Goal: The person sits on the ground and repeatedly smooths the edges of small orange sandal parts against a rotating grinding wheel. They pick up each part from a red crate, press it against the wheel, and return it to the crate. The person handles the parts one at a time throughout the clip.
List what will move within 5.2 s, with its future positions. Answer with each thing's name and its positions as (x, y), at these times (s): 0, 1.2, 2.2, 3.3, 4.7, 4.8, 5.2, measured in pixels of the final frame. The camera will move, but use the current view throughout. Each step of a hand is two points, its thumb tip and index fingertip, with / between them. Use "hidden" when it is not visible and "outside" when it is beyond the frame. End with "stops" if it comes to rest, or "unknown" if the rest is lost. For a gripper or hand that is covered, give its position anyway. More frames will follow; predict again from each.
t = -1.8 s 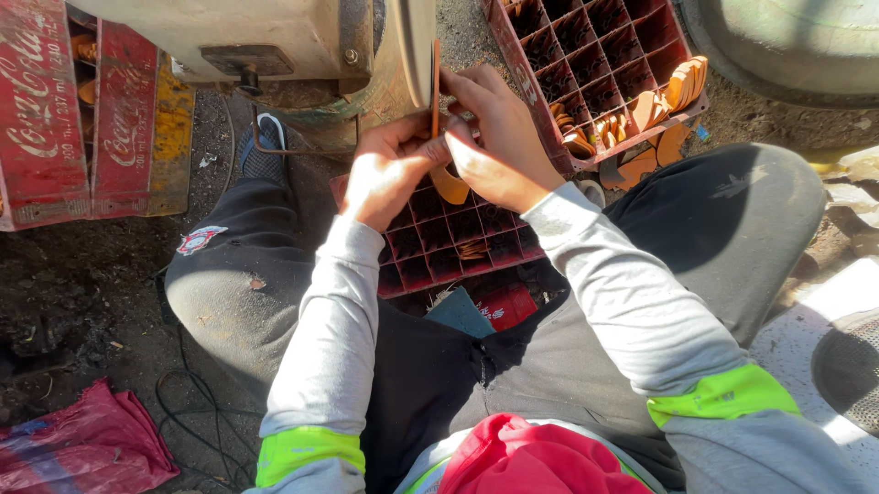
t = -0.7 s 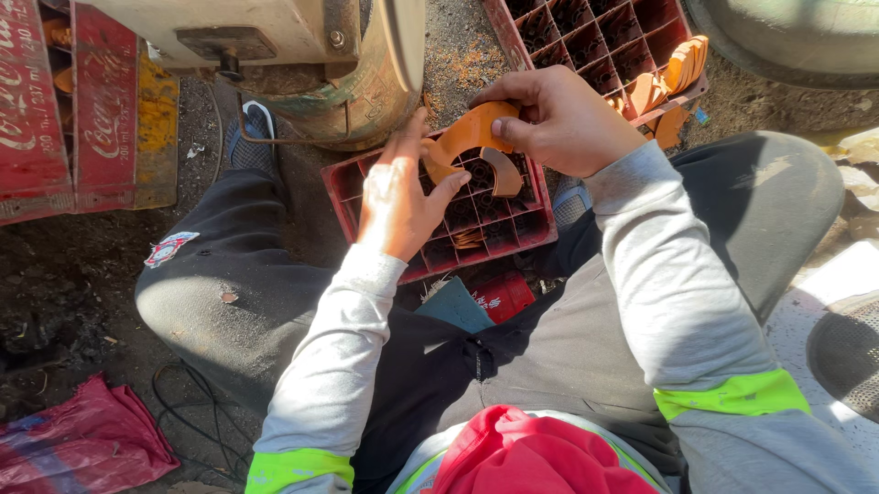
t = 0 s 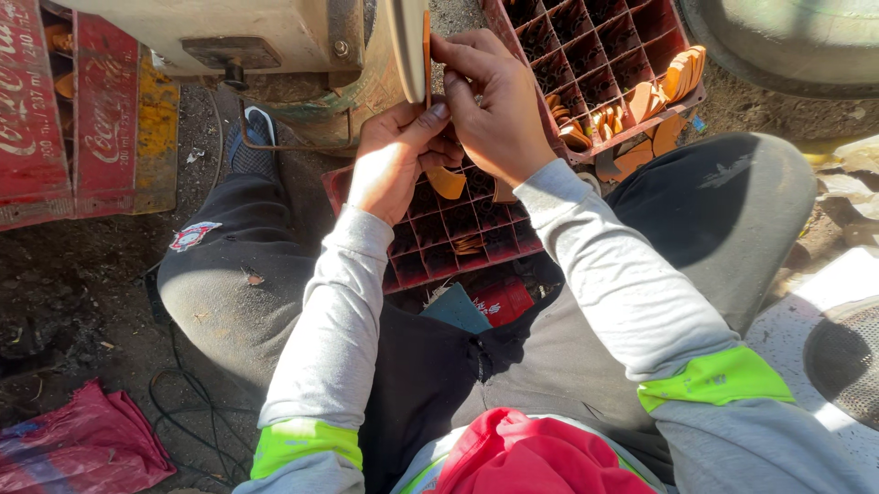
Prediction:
curved orange sandal part: (427, 60) (428, 101) (434, 100) (448, 138) (464, 133) (458, 121) (428, 71)
left hand: (438, 106)/(452, 114) (441, 147)/(451, 144) (447, 147)/(448, 143) (446, 175)/(437, 152) (470, 179)/(448, 139) (468, 170)/(453, 141) (431, 124)/(445, 107)
right hand: (453, 70)/(429, 40) (464, 129)/(434, 90) (470, 124)/(434, 95) (478, 116)/(457, 123) (464, 155)/(476, 137) (468, 140)/(465, 117) (453, 101)/(431, 45)

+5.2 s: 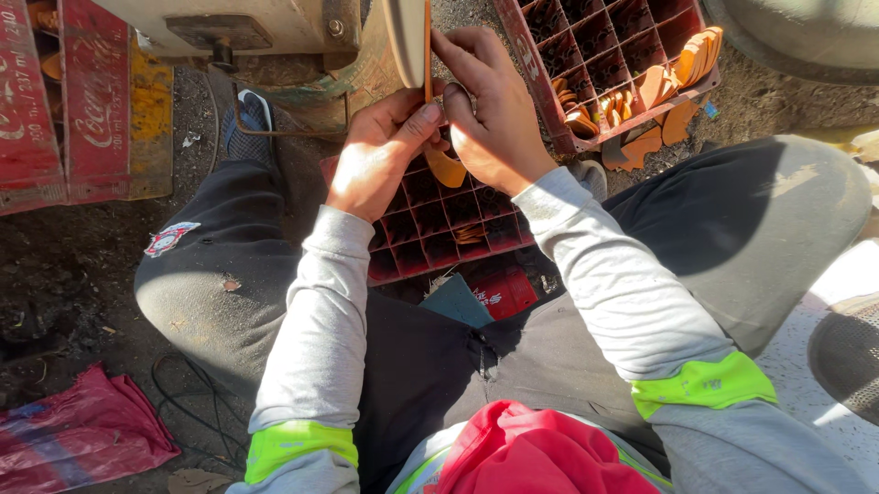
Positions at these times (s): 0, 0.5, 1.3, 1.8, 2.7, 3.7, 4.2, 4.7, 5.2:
curved orange sandal part: (429, 52) (439, 126) (426, 51) (448, 131) (508, 163) (515, 179) stops
curved orange sandal part with dark smudges: hidden hidden hidden hidden hidden (456, 107) (441, 94) (425, 57) (451, 110)
left hand: (431, 109)/(446, 91) (446, 172)/(430, 129) (428, 107)/(446, 85) (451, 178)/(434, 134) (446, 182)/(428, 150) (440, 169)/(423, 135) (455, 150)/(448, 117) (443, 115)/(443, 90) (451, 161)/(428, 108)
right hand: (455, 85)/(431, 24) (480, 152)/(441, 128) (455, 85)/(423, 23) (474, 154)/(455, 135) (505, 151)/(515, 141) (451, 144)/(462, 101) (443, 130)/(448, 79) (442, 84)/(425, 21) (459, 117)/(457, 105)

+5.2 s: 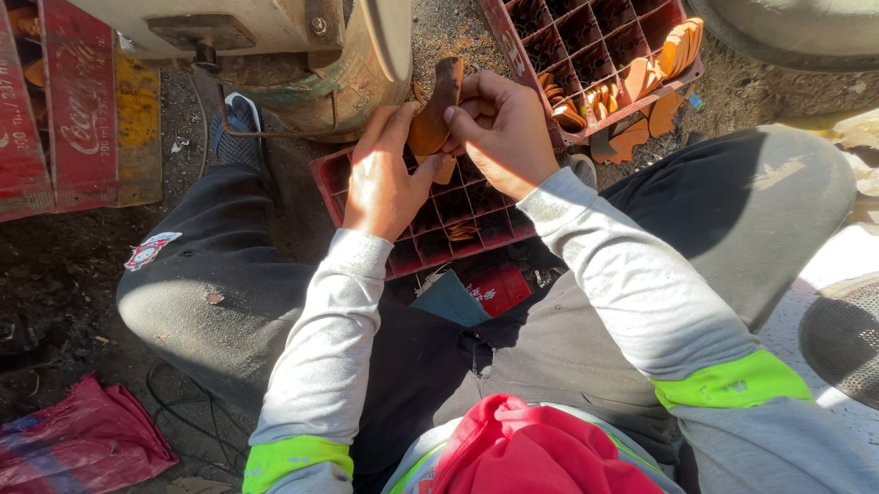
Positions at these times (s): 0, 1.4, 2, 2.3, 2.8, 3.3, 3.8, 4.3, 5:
curved orange sandal part with dark smudges: (438, 106) (413, 58) (426, 120) (457, 126) (417, 59) (412, 72) (410, 52) (429, 103) (412, 58)
left hand: (441, 157)/(415, 104) (433, 116)/(438, 101) (450, 171)/(429, 139) (448, 167)/(416, 146) (426, 112)/(439, 102) (422, 124)/(433, 116) (422, 100)/(438, 96) (433, 142)/(434, 125) (423, 117)/(435, 110)
right hand: (447, 113)/(444, 101) (438, 92)/(414, 41) (434, 157)/(421, 120) (471, 124)/(463, 99) (443, 65)/(419, 32) (452, 89)/(415, 45) (443, 79)/(411, 30) (461, 130)/(439, 110) (442, 89)/(414, 35)

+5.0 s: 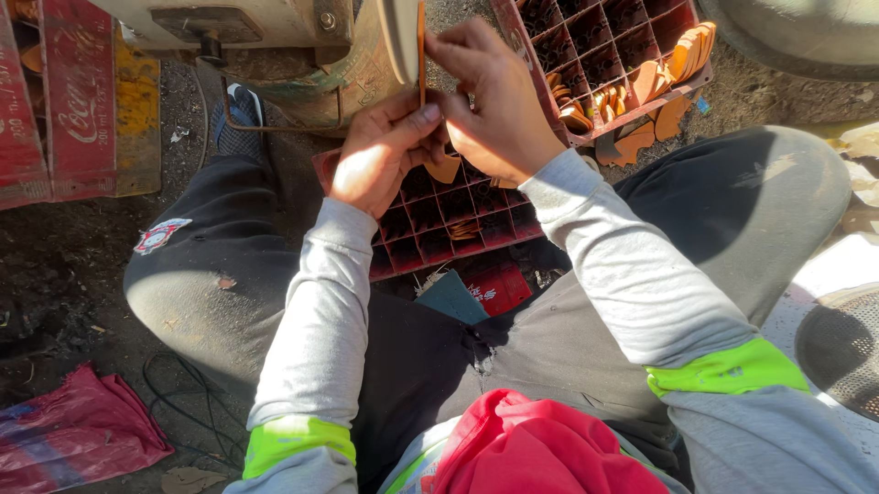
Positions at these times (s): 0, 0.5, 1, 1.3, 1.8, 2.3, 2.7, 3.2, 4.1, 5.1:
curved orange sandal part with dark smudges: (422, 58) (441, 94) (426, 63) (460, 136) (507, 156) (502, 162) (504, 170) stops
curved orange sandal part: hidden hidden hidden hidden hidden hidden hidden (431, 139) (460, 134) (418, 40)
left hand: (430, 116)/(442, 109) (453, 134)/(443, 108) (431, 119)/(442, 110) (431, 152)/(422, 116) (438, 166)/(422, 126) (445, 177)/(429, 139) (429, 166)/(417, 143) (428, 170)/(411, 145) (456, 157)/(473, 161) (428, 97)/(440, 96)
right hand: (450, 88)/(423, 32) (486, 104)/(449, 83) (448, 99)/(426, 45) (495, 103)/(472, 96) (519, 147)/(521, 143) (515, 161)/(523, 157) (435, 181)/(438, 154) (430, 161)/(441, 142) (478, 133)/(464, 114) (442, 55)/(417, 0)

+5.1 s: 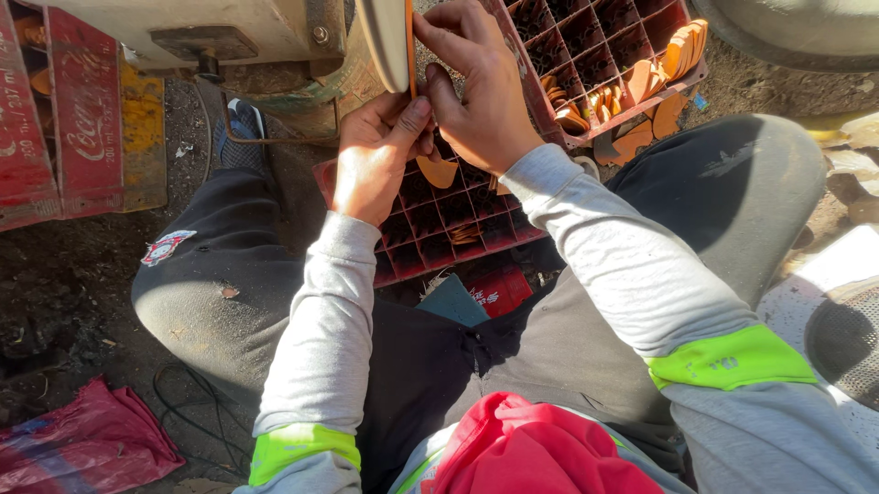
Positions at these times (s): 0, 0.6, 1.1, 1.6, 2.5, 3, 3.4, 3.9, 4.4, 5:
curved orange sandal part: (411, 49) (435, 87) (410, 64) (413, 65) (438, 89) (408, 65) (446, 136) (437, 97) (412, 55) (412, 59)
left hand: (423, 104)/(436, 102) (443, 141)/(435, 110) (421, 125)/(434, 119) (427, 122)/(436, 109) (447, 143)/(447, 126) (421, 128)/(433, 122) (487, 195)/(460, 176) (455, 147)/(438, 112) (415, 108)/(431, 98) (423, 117)/(434, 94)
right hand: (435, 63)/(408, 11) (445, 82)/(434, 70) (448, 87)/(415, 36) (439, 96)/(419, 50) (456, 111)/(433, 78) (434, 108)/(411, 40) (469, 136)/(453, 112) (468, 64)/(438, 56) (457, 76)/(411, 26) (450, 83)/(415, 43)

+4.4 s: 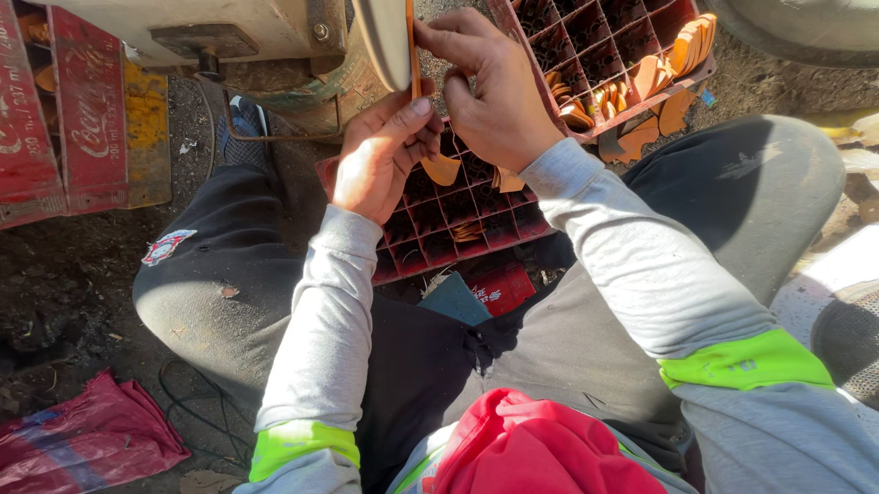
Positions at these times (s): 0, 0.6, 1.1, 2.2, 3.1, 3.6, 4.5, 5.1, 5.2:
curved orange sandal part: (413, 52) (414, 59) (429, 117) (454, 94) (449, 121) (452, 127) (499, 152) (506, 162) (506, 162)
left hand: (416, 105)/(433, 95) (425, 114)/(436, 91) (444, 159)/(403, 111) (464, 144)/(449, 112) (435, 163)/(422, 127) (437, 148)/(433, 126) (440, 175)/(428, 150) (422, 168)/(407, 145) (422, 167)/(406, 144)
right hand: (459, 73)/(412, 22) (452, 80)/(416, 40) (475, 133)/(458, 122) (457, 99)/(474, 90) (490, 124)/(468, 107) (480, 131)/(477, 120) (492, 169)/(516, 134) (433, 167)/(434, 152) (433, 164)/(436, 149)

